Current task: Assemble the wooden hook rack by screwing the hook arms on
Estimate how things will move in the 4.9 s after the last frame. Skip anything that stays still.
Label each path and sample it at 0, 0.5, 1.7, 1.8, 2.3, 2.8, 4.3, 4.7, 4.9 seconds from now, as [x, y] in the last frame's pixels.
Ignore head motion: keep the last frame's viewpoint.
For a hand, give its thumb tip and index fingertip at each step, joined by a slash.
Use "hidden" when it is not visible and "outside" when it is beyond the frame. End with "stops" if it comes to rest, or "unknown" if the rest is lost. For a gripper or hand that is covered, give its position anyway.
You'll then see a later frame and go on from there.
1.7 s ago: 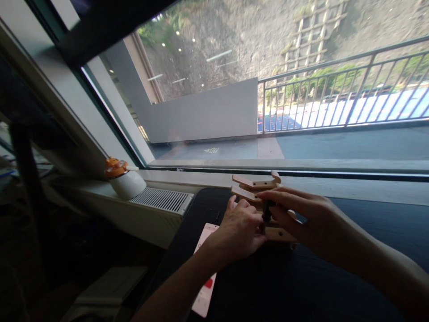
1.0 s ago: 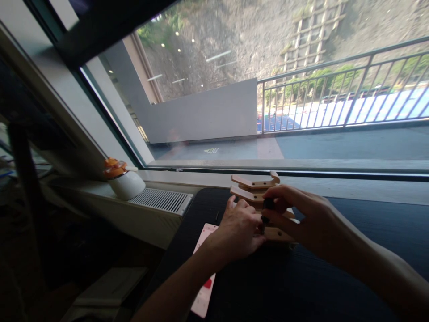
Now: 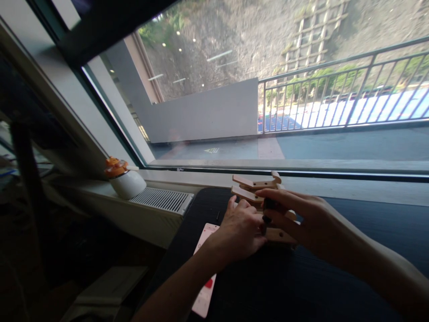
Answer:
left hand: [267, 238]/[267, 231] [264, 240]/[265, 225] [256, 235]/[252, 233] [256, 233]/[253, 233] [254, 233]/[252, 232] [255, 234]/[252, 233] [255, 233]/[251, 233] [254, 233]/[252, 233] [256, 237]/[255, 232]
right hand: [271, 209]/[252, 194] [273, 209]/[257, 197] [271, 207]/[256, 195] [272, 207]/[256, 190] [271, 207]/[256, 192] [272, 205]/[256, 194] [266, 209]/[261, 197] [270, 208]/[253, 193] [267, 207]/[260, 199]

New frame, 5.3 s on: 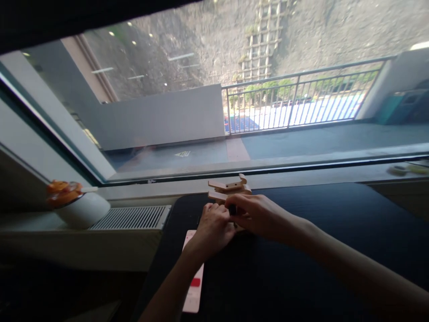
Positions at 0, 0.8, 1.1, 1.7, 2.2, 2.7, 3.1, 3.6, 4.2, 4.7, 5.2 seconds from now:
left hand: [233, 227]/[237, 223] [235, 230]/[235, 222] [237, 233]/[236, 222] [240, 228]/[239, 220] [237, 226]/[238, 222] [239, 226]/[241, 219] [238, 227]/[241, 221] [238, 226]/[239, 224] [238, 226]/[238, 226] [240, 226]/[241, 223] [240, 225]/[244, 218]
right hand: [232, 217]/[224, 211] [233, 209]/[220, 210] [236, 207]/[220, 205] [233, 206]/[222, 201] [234, 203]/[223, 202] [234, 204]/[224, 198] [236, 204]/[226, 199] [237, 203]/[225, 202] [235, 204]/[229, 203] [234, 205]/[227, 202] [235, 207]/[224, 200]

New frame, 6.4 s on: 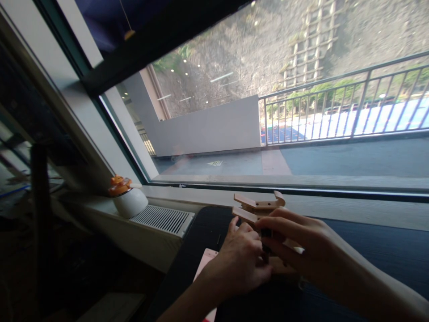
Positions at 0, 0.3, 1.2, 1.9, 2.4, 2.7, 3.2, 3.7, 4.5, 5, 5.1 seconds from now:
left hand: [275, 265]/[280, 259] [273, 265]/[280, 255] [271, 263]/[281, 252] [274, 264]/[277, 260] [276, 265]/[280, 252] [274, 264]/[277, 249] [272, 266]/[279, 251] [275, 265]/[280, 253] [273, 266]/[279, 253] [273, 267]/[279, 253] [276, 275]/[280, 255]
right hand: [266, 235]/[252, 229] [268, 240]/[254, 233] [266, 235]/[254, 229] [268, 235]/[252, 229] [265, 238]/[249, 230] [263, 237]/[254, 230] [263, 240]/[248, 232] [267, 241]/[251, 233] [265, 241]/[259, 235] stops

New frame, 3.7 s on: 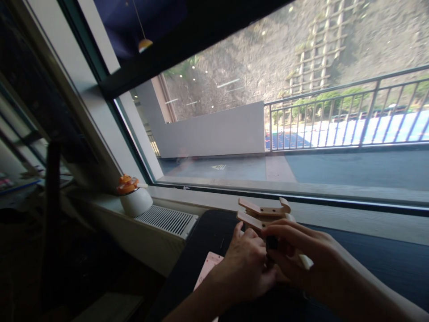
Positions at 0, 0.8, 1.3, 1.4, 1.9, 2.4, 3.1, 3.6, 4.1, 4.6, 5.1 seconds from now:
left hand: [281, 273]/[286, 261] [278, 274]/[285, 261] [279, 275]/[284, 261] [281, 284]/[286, 263] [276, 281]/[283, 272] [283, 285]/[287, 261] [276, 275]/[288, 259] stops

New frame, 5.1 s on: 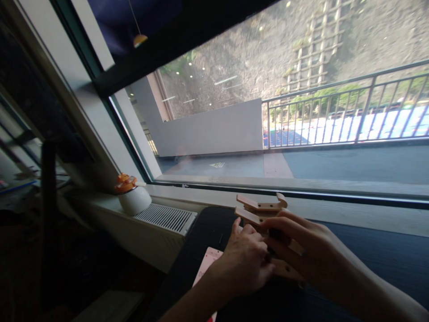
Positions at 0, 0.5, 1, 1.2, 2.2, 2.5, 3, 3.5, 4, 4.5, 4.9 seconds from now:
left hand: [276, 267]/[283, 252] [277, 268]/[283, 252] [275, 267]/[283, 250] [274, 266]/[283, 248] [272, 264]/[280, 246] [278, 277]/[280, 249] [274, 268]/[280, 249] [272, 264]/[280, 244] [273, 264]/[283, 245] [273, 264]/[278, 252] [273, 264]/[284, 247]

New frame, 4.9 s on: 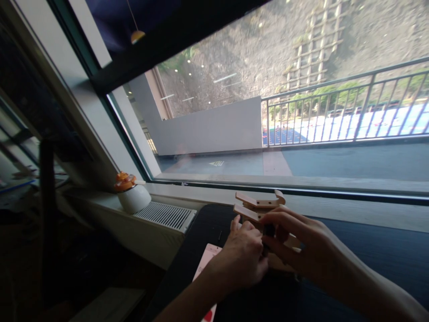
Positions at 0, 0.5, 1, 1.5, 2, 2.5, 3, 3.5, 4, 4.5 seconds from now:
left hand: [271, 259]/[281, 243] [270, 258]/[282, 241] [271, 260]/[277, 245] [270, 259]/[282, 245] [272, 260]/[279, 241] [272, 259]/[282, 241] [272, 259]/[279, 241] [271, 259]/[277, 246] [270, 258]/[270, 252] [269, 255]/[268, 251]

